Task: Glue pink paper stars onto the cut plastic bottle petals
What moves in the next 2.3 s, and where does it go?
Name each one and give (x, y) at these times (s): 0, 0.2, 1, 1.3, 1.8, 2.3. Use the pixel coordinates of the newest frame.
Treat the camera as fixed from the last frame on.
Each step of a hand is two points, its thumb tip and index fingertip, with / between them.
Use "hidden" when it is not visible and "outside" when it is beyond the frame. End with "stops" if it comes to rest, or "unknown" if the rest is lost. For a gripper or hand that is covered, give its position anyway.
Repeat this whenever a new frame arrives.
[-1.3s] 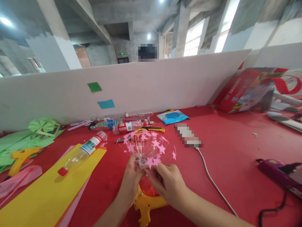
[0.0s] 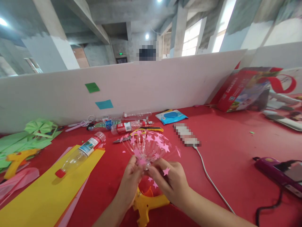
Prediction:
cut plastic bottle flower with pink stars: (148, 151) (148, 149) (137, 157) (139, 157) (140, 158) (137, 156)
left hand: (147, 160)/(146, 158) (147, 160)/(146, 157) (140, 166)/(137, 156) (141, 165)/(136, 159) (144, 166)/(140, 157) (141, 164)/(137, 153)
right hand: (151, 167)/(153, 177) (149, 172)/(147, 174) (152, 179)/(144, 171) (152, 176)/(144, 169) (153, 174)/(145, 168) (152, 174)/(152, 180)

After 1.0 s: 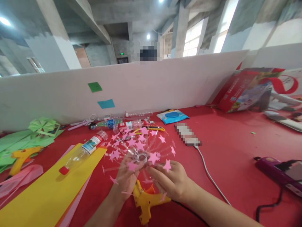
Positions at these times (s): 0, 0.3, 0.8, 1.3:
right hand: (154, 176)/(146, 169) (154, 173)/(147, 167) (155, 171)/(148, 166) (155, 171)/(155, 177)

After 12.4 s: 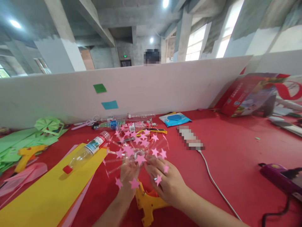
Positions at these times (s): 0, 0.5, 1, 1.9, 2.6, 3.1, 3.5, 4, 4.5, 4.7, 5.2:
cut plastic bottle flower with pink stars: (137, 154) (134, 159) (135, 160) (128, 150) (130, 147) (135, 145) (140, 149) (139, 150) (135, 147) (135, 147) (141, 154)
right hand: (153, 174)/(143, 171) (156, 169)/(147, 168) (155, 165)/(149, 166) (158, 159)/(154, 160) (155, 162)/(150, 165) (151, 153)/(151, 156) (151, 159)/(149, 162) (151, 159)/(153, 165) (155, 158)/(153, 160) (151, 162)/(148, 163) (151, 163)/(149, 172)

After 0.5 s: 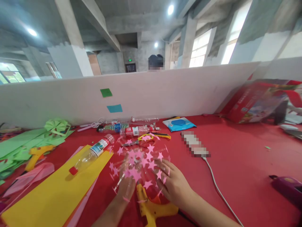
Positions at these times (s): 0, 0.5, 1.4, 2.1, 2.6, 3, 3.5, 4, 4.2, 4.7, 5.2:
cut plastic bottle flower with pink stars: (138, 164) (139, 165) (132, 154) (134, 151) (140, 150) (144, 153) (143, 155) (139, 152) (139, 152) (145, 159) (144, 157)
right hand: (160, 175)/(151, 174) (159, 172)/(153, 172) (162, 164)/(157, 166) (159, 168)/(154, 171) (155, 158)/(155, 162) (155, 164)/(153, 168) (155, 165)/(157, 172) (159, 164)/(157, 166) (155, 168)/(152, 169) (155, 169)/(153, 178) (155, 167)/(153, 167)

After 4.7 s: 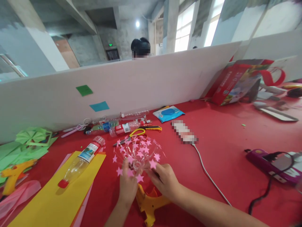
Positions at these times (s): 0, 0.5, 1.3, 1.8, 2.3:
right hand: (148, 168)/(147, 176) (148, 167)/(146, 166) (146, 181)/(135, 171) (145, 181)/(137, 174) (146, 180)/(140, 174)

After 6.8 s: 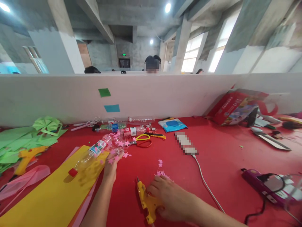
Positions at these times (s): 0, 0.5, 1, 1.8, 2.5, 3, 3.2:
cut plastic bottle flower with pink stars: (117, 146) (125, 151) (128, 151) (132, 151) (126, 149) stops
yellow hot glue gun with black cord: (149, 201) (166, 163) (171, 159) stops
small white light module with wire: (153, 129) (153, 129) (153, 129) (159, 120) (147, 154) (147, 158) (147, 160)
left hand: (124, 153)/(120, 148) (131, 157)/(127, 151) unknown
right hand: (157, 208)/(149, 197) (176, 169)/(164, 162) (166, 147)/(162, 143) (155, 121)/(156, 120) (146, 158)/(147, 154) (149, 161)/(148, 158) (148, 165)/(146, 161)

